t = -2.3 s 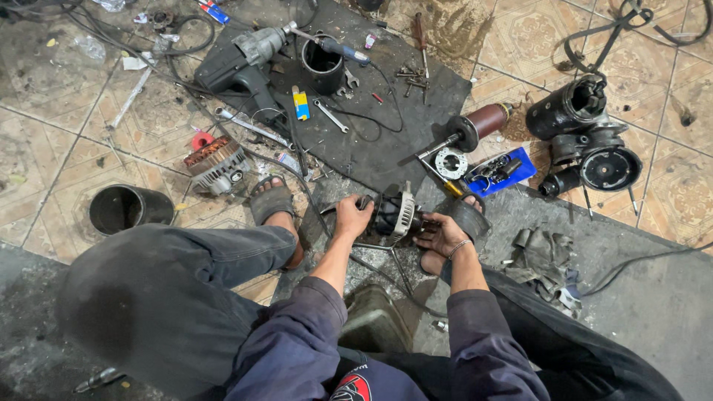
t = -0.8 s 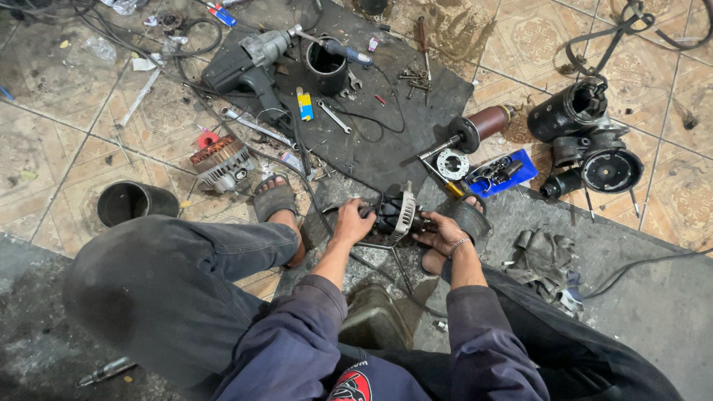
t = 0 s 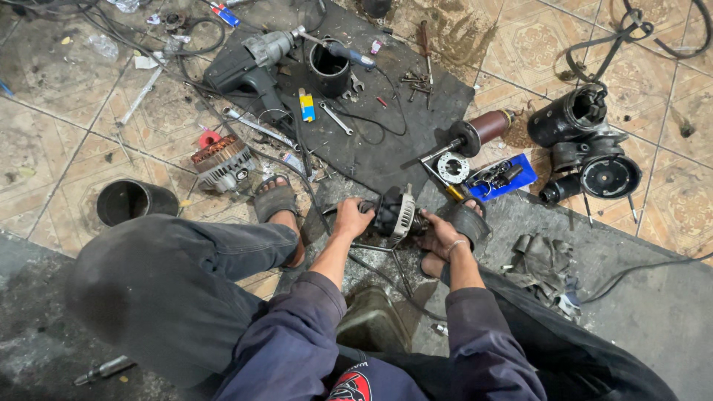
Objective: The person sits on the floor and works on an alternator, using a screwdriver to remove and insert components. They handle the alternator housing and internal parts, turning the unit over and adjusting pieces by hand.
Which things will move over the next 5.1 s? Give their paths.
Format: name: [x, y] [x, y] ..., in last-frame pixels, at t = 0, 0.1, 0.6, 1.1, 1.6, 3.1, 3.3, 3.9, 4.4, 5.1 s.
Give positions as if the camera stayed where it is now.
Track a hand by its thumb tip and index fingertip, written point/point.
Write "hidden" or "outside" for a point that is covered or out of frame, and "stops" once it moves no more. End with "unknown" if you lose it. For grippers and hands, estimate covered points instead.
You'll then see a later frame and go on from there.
right hand: [421, 208]/[412, 218] [424, 206]/[416, 224] [423, 219]/[418, 215] [435, 201]/[426, 223] [432, 204]/[420, 222] [424, 216]/[417, 212] [428, 207]/[421, 233] [420, 219]/[418, 225] [422, 213]/[413, 215] [427, 206]/[420, 229]

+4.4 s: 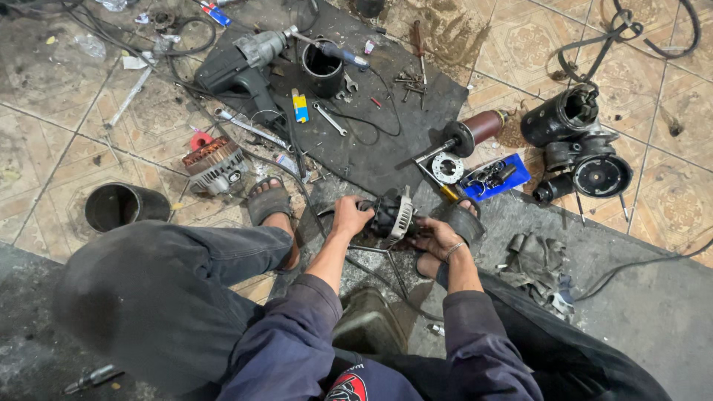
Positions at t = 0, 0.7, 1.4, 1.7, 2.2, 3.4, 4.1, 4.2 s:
right hand: [417, 213]/[407, 215] [422, 206]/[415, 229] [426, 204]/[418, 222] [419, 210]/[412, 214] [422, 208]/[410, 213] [407, 211]/[398, 219] [410, 214]/[410, 223] [411, 213]/[410, 222]

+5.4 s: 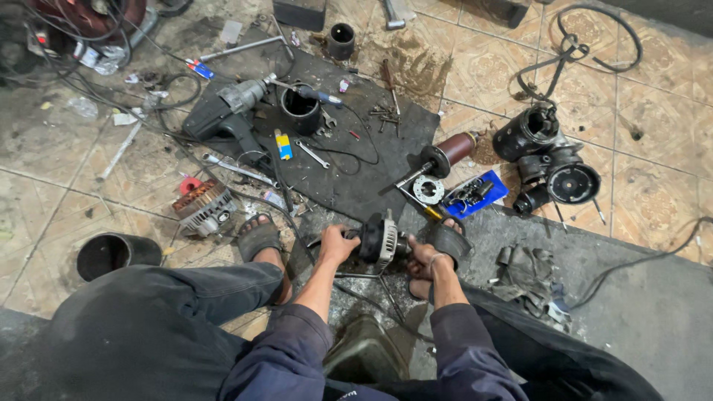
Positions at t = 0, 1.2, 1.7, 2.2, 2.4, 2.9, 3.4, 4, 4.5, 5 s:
right hand: [407, 227]/[399, 245] [405, 235]/[398, 236] [421, 229]/[401, 256] [404, 237]/[401, 243] [418, 228]/[400, 255] [408, 231]/[394, 257] [404, 237]/[398, 239] [405, 241]/[397, 233] [411, 233]/[397, 251] [402, 249]/[397, 236]

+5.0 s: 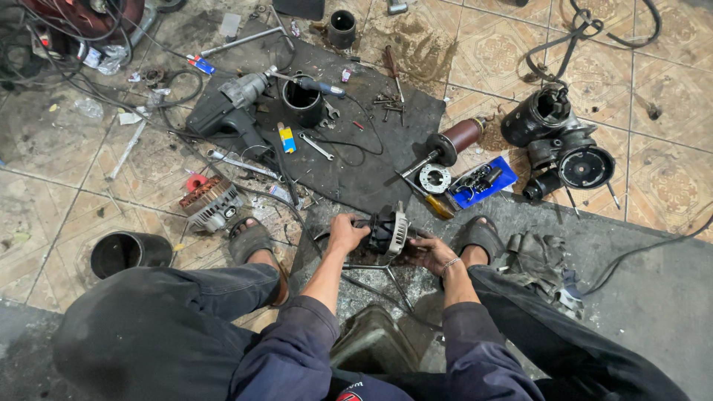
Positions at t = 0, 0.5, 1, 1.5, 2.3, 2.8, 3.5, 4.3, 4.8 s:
small dark piece of sandpaper: [361, 224] [357, 224] [356, 224] [355, 223] [358, 225] [357, 226] [357, 226] [359, 225] [335, 212]
left hand: [370, 226]/[363, 219] [368, 227]/[359, 217] [367, 224]/[361, 219] [366, 225]/[360, 221] [369, 226]/[361, 218] [369, 225]/[361, 217] [369, 227]/[361, 221] [372, 224]/[362, 222] [349, 207]/[329, 195]
right hand: [409, 239]/[405, 226] [434, 216]/[414, 242] [412, 220]/[402, 231] [412, 221]/[404, 231] [408, 236]/[405, 225] [427, 217]/[414, 249] [410, 231]/[404, 226] [409, 207]/[390, 228] [411, 213]/[401, 234]

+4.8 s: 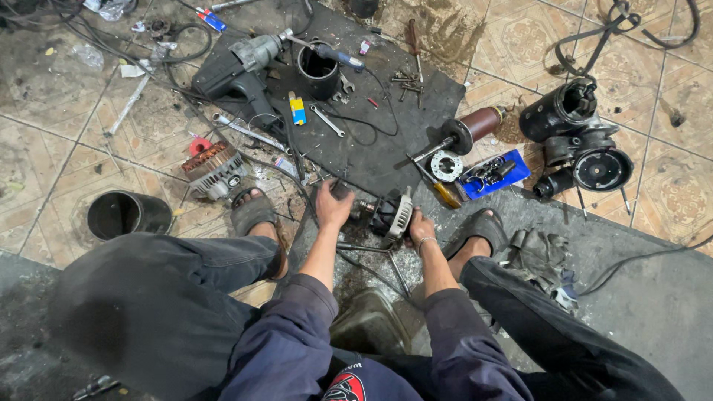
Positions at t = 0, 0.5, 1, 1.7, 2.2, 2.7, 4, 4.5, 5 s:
left hand: [355, 187]/[335, 173] [373, 214]/[372, 197] [373, 207]/[372, 197] [372, 212]/[371, 199] [373, 211]/[372, 199] [372, 212]/[370, 199] [374, 212]/[372, 202] [391, 201]/[384, 195] [397, 204]/[392, 195]
right hand: [417, 198]/[404, 219] [415, 197]/[403, 216] [414, 195]/[403, 216] [412, 202]/[403, 213] [422, 202]/[406, 221] [415, 211]/[408, 211] [421, 181]/[432, 198] [406, 188]/[420, 195] [416, 189]/[426, 209]

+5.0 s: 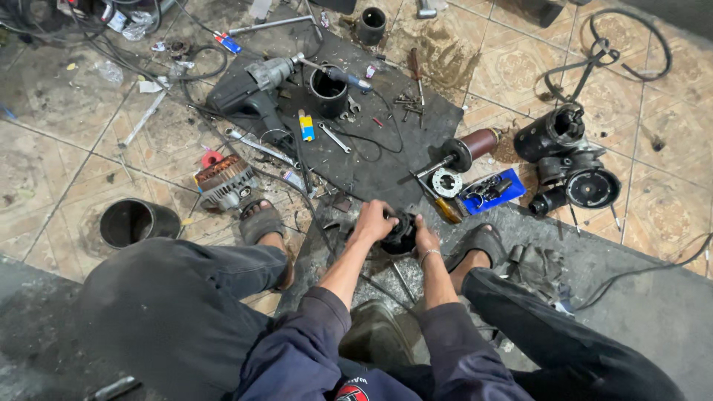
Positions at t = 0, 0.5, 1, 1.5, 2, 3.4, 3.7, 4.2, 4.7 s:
alternator rotor with silver front housing: [400, 233] [387, 233] [387, 230] [392, 231] [385, 231] stops
alternator housing with copper stator windings: [226, 184] [226, 184] [226, 184] [224, 187] [251, 194] [396, 177] [431, 174] [425, 134] [389, 137]
left hand: [399, 219]/[394, 211] [388, 228]/[395, 216] [385, 197]/[365, 182] [266, 183]/[228, 154] [277, 191]/[273, 191] [416, 165]/[389, 160] [455, 211]/[450, 171] [410, 186]/[417, 154] [378, 181]/[380, 161]
right hand: [417, 205]/[426, 225] [406, 217]/[380, 223] [411, 208]/[416, 219] [415, 205]/[422, 215] [373, 168]/[376, 164] [433, 162]/[406, 164] [494, 176]/[443, 147] [472, 130]/[427, 138] [411, 149]/[387, 153]

